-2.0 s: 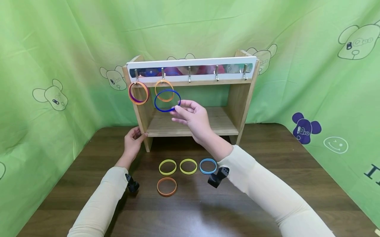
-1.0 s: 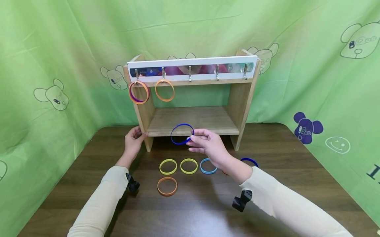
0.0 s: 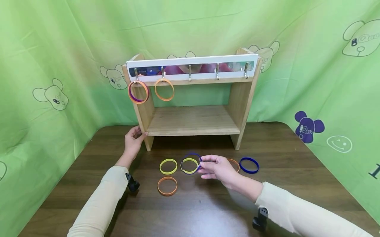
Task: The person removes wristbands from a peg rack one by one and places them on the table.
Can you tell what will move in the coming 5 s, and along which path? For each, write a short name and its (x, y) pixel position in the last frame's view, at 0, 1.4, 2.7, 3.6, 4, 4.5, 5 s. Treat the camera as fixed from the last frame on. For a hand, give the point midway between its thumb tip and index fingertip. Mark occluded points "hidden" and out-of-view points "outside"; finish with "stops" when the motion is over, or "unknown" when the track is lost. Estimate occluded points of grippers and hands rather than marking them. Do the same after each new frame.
dark blue wristband: (191, 163) (190, 184) stops
right hand: (210, 163) (208, 180) (206, 182) (205, 169) (202, 147) (195, 120) (185, 103)

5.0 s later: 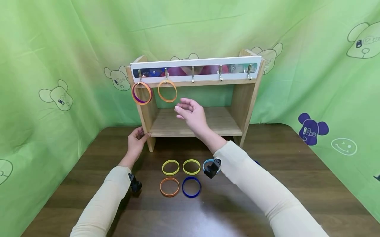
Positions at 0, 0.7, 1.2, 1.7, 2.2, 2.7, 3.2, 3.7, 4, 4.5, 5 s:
orange wristband: (167, 92) (167, 91) (167, 91) (167, 87) (173, 91) (186, 114) (197, 134) (204, 150) (209, 159) (215, 172) (214, 182)
right hand: (188, 104) (183, 97) (183, 97) (184, 94) (192, 97) (205, 117) (216, 134) (223, 148) (228, 157) (234, 171) (232, 180)

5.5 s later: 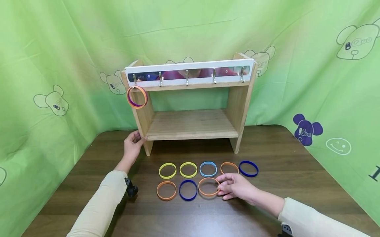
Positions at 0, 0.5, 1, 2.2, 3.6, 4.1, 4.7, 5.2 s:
right hand: (227, 184) (226, 185) (226, 185) (220, 168) (168, 116) (160, 105) (156, 102) (153, 101)

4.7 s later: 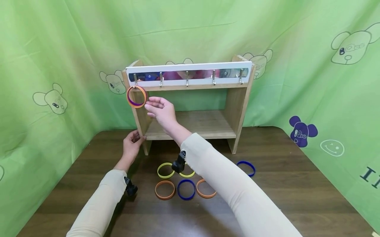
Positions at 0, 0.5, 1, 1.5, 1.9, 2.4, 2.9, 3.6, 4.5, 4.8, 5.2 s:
orange wristband: (137, 97) (135, 96) (136, 97) (138, 94) (141, 94) (161, 113) (177, 131) (203, 150) (223, 171) (227, 178) (230, 185)
right hand: (156, 102) (153, 100) (154, 100) (157, 97) (161, 96) (180, 111) (195, 128) (221, 147) (240, 167) (244, 174) (246, 180)

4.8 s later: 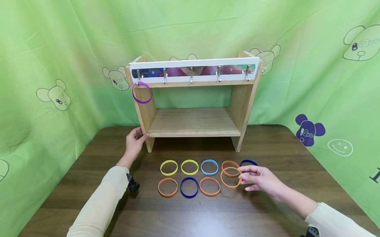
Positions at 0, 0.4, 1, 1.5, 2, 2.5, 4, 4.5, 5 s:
orange wristband: (232, 177) (234, 184) (234, 189) stops
right hand: (249, 173) (251, 179) (252, 184) (250, 185) (252, 184) (251, 177) (191, 122) (174, 107) (164, 101)

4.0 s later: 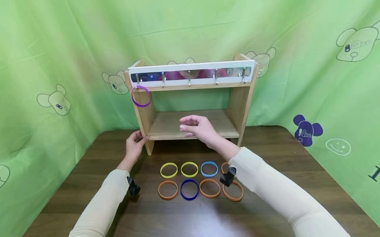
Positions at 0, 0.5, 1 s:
right hand: (190, 124) (172, 110) (162, 104)

